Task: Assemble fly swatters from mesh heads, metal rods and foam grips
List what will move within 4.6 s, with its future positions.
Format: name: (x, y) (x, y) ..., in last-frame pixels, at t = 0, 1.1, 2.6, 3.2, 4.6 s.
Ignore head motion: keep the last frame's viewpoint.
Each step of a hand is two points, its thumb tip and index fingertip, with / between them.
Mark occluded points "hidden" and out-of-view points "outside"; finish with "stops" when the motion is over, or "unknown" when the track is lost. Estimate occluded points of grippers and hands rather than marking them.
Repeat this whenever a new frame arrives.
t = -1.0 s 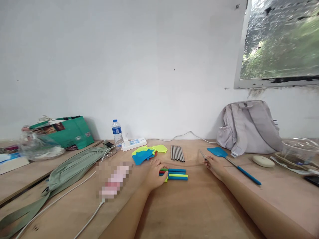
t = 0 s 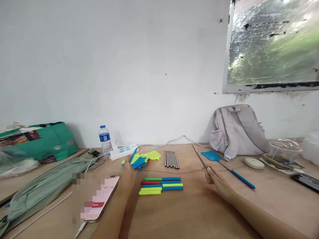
telescopic metal rod: (200, 159) (192, 170) (190, 177) (194, 165) (202, 181)
blue mesh swatter head: hidden (160, 166) (161, 169) (171, 151) (242, 167)
blue foam grip: (172, 189) (172, 189) (172, 189) (172, 189) (180, 189)
right hand: (207, 168)/(202, 172) (202, 176)/(198, 177) (198, 179)/(199, 187) (204, 169)/(202, 175) (203, 174)/(202, 180)

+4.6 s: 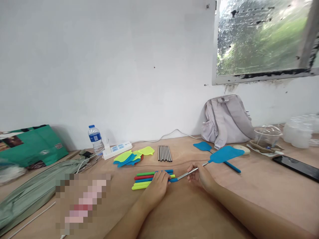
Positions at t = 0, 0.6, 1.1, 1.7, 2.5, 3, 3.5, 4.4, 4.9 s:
telescopic metal rod: (192, 171) (196, 182) (185, 175) (184, 178) (183, 157) (174, 171) (178, 167) (180, 155) (180, 154)
blue mesh swatter head: (226, 154) (227, 174) (206, 165) (202, 167) (188, 138) (144, 171) (153, 182) (121, 170) (83, 164)
blue foam grip: (172, 181) (180, 190) (172, 182) (175, 186) (177, 179) (185, 172) (190, 166) (218, 147) hidden
left hand: (168, 182)/(171, 181) (184, 190)/(183, 191) (175, 183)/(177, 180) (176, 188)/(178, 189) (164, 174)/(163, 171) (166, 173)/(169, 168) (171, 172)/(169, 175) (140, 166)/(137, 169) (117, 166)/(119, 167)
right hand: (192, 165)/(191, 170) (188, 178)/(192, 187) (183, 172)/(185, 177) (182, 172)/(183, 172) (176, 165)/(175, 173) (180, 174)/(180, 173) (186, 167)/(186, 169) (217, 150)/(214, 149) unknown

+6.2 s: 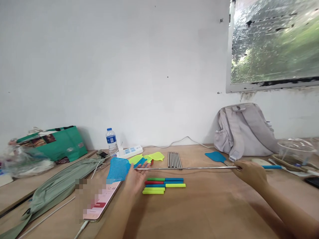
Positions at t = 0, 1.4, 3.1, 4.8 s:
telescopic metal rod: (187, 169) (197, 166) (181, 169) (190, 169)
blue mesh swatter head: (119, 170) (125, 162) (105, 165) (124, 169)
blue foam grip: (267, 167) (276, 173) (252, 173) (244, 169)
left hand: (135, 163)/(140, 166) (139, 158)/(144, 153) (115, 162)/(116, 161) (128, 166)/(125, 162)
right hand: (232, 166)/(237, 170) (240, 170)/(249, 177) (247, 165)/(258, 173) (243, 164)/(245, 170)

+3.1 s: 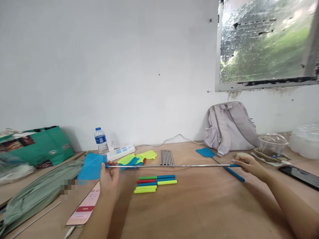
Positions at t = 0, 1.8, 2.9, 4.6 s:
telescopic metal rod: (172, 166) (180, 166) (180, 171) (165, 175)
blue mesh swatter head: (93, 167) (114, 170) (142, 174) (142, 173)
blue foam grip: (236, 166) (230, 163) (206, 169) (179, 176)
left hand: (104, 164)/(105, 162) (118, 167)/(115, 162) (143, 170)/(139, 167) (141, 170)/(138, 167)
right hand: (232, 159)/(242, 166) (229, 158)/(231, 164) (208, 169)/(210, 173) (181, 182)/(178, 180)

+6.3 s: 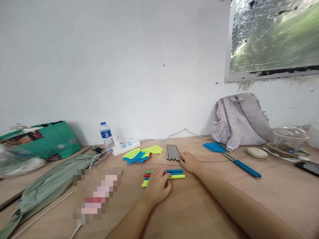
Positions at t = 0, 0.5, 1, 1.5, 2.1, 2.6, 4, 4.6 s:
telescopic metal rod: (179, 152) (195, 153) (204, 168) (203, 170) (206, 175) (207, 174) (206, 158) (189, 164)
yellow foam grip: (176, 177) (176, 177) (178, 178) (180, 175) (187, 181) (192, 180) (199, 165) (206, 172)
yellow mesh swatter head: (155, 149) (155, 149) (155, 149) (155, 149) (155, 149) (155, 149) (163, 168) (158, 169)
left hand: (167, 182)/(171, 177) (176, 180)/(178, 179) (177, 180)/(180, 178) (178, 178)/(179, 176) (186, 184)/(187, 182) (192, 184)/(191, 185) (161, 164)/(164, 166) (157, 162)/(155, 159)
right hand: (182, 160)/(181, 160) (196, 156)/(194, 158) (197, 166)/(195, 172) (196, 168)/(198, 170) (196, 172)/(192, 174) (194, 172)/(192, 179) (200, 160)/(199, 161) (202, 172)/(194, 165)

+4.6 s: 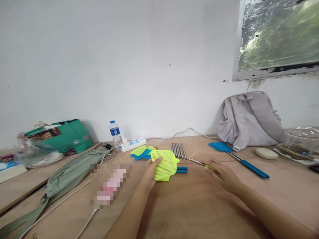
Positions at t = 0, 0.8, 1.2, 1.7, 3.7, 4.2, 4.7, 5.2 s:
telescopic metal rod: (194, 161) (194, 165) (194, 167) (194, 166) hidden hidden (177, 173) (171, 156)
yellow foam grip: (210, 169) (212, 170) (212, 172) (213, 171) hidden hidden (190, 180) (186, 166)
yellow mesh swatter head: (164, 165) (168, 167) (168, 167) (167, 167) hidden hidden (150, 156) (150, 141)

